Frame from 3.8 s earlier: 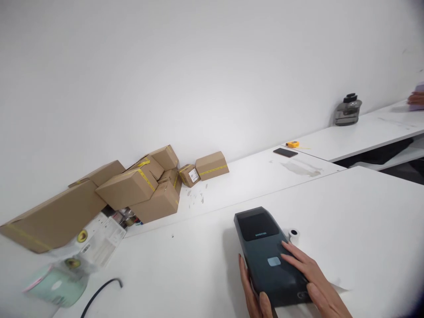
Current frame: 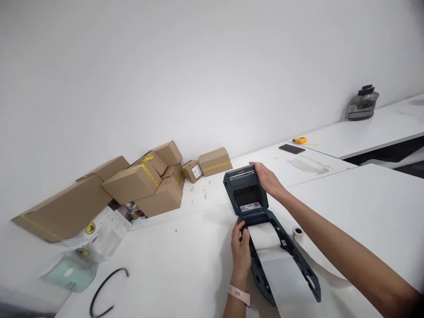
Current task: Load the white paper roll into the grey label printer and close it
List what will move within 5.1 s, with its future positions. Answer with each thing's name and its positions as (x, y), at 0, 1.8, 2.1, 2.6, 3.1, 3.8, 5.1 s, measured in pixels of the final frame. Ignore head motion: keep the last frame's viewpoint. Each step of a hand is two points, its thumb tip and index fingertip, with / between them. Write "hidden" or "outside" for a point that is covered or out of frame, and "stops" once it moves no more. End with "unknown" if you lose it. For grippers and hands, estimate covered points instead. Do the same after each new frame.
large white paper roll: (264, 236) (313, 212) (290, 205) stops
small white paper roll with black core: (298, 235) (298, 235) (298, 235) (298, 235) (305, 233) (265, 250) hidden
left hand: (246, 228)/(245, 222) (262, 244)/(237, 221) (258, 243)/(233, 222) unknown
right hand: (256, 164)/(249, 164) (318, 220)/(296, 203) (296, 213)/(280, 195) (314, 245)/(309, 245) (301, 237)/(287, 229) (267, 249)/(265, 252) (285, 227)/(275, 224)

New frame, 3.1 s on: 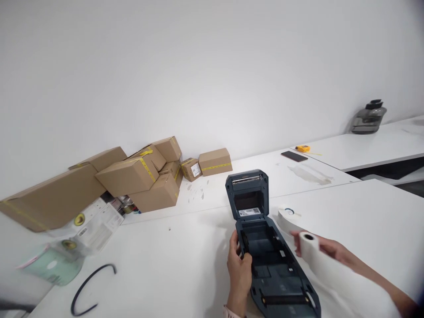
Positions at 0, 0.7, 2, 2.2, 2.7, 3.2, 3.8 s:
small white paper roll with black core: (309, 246) (262, 259) hidden hidden hidden hidden hidden
left hand: (249, 255)/(236, 230) (253, 248)/(237, 231) outside outside outside/(276, 294) outside outside
right hand: (304, 250)/(288, 239) (265, 258)/(262, 261) (291, 240)/(280, 235) (303, 300)/(285, 279) (315, 314)/(287, 285) (332, 315)/(292, 288) (296, 295)/(277, 272)

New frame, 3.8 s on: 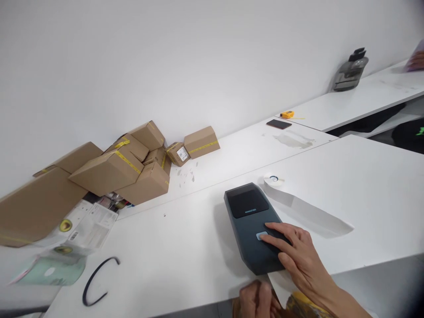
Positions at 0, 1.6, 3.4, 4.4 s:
grey label printer: (257, 229) (253, 221) (257, 221) (257, 222)
large white paper roll: (274, 182) (274, 182) (274, 182) (265, 184)
small white paper roll with black core: hidden (251, 221) (288, 198) hidden
left hand: (260, 277)/(273, 305) (238, 209)/(227, 198) (232, 208)/(224, 197) (230, 208)/(221, 198)
right hand: (278, 252)/(262, 236) (251, 214)/(249, 221) (289, 200)/(280, 193) (264, 199)/(249, 182)

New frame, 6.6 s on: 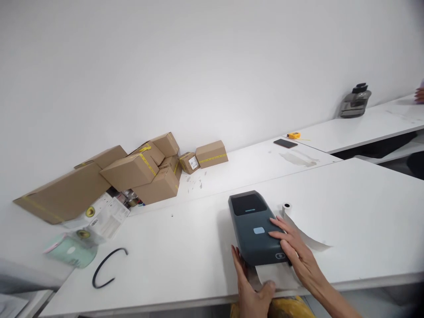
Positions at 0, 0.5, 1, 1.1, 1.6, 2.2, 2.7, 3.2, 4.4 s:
left hand: (272, 277)/(232, 246) (252, 242)/(238, 231) (250, 242)/(237, 232) (251, 245)/(238, 234) (268, 280)/(269, 299) (236, 268)/(244, 275) (244, 253)/(235, 235) (251, 260)/(233, 236) (236, 251)/(231, 232)
right hand: (282, 243)/(270, 236) (281, 237)/(277, 222) (282, 239)/(282, 221) (282, 239)/(282, 220) (283, 244)/(269, 232) (270, 243)/(259, 237) (292, 243)/(279, 223) (290, 240)/(279, 222) (280, 215)/(270, 193)

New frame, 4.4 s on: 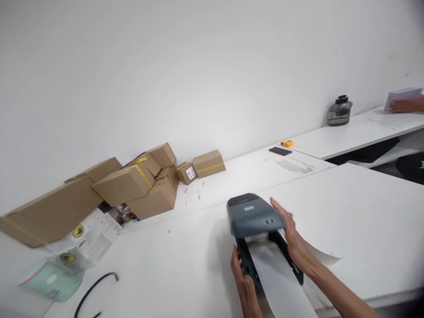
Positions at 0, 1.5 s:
left hand: (240, 271)/(234, 248) (245, 243)/(233, 221)
right hand: (285, 226)/(272, 203) (260, 243)/(241, 223)

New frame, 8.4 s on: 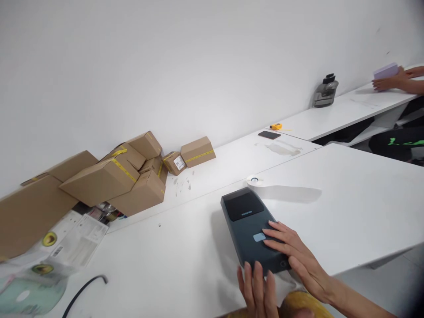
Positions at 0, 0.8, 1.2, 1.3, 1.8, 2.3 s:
left hand: (296, 305)/(267, 273) (279, 296)/(284, 296) (279, 309)/(286, 306) (263, 302)/(266, 288) (228, 251)/(229, 240) (230, 250)/(232, 241)
right hand: (288, 261)/(266, 243) (287, 252)/(266, 241) (285, 251)/(265, 240) (282, 251)/(263, 238) (280, 253)/(260, 242) (277, 253)/(260, 242)

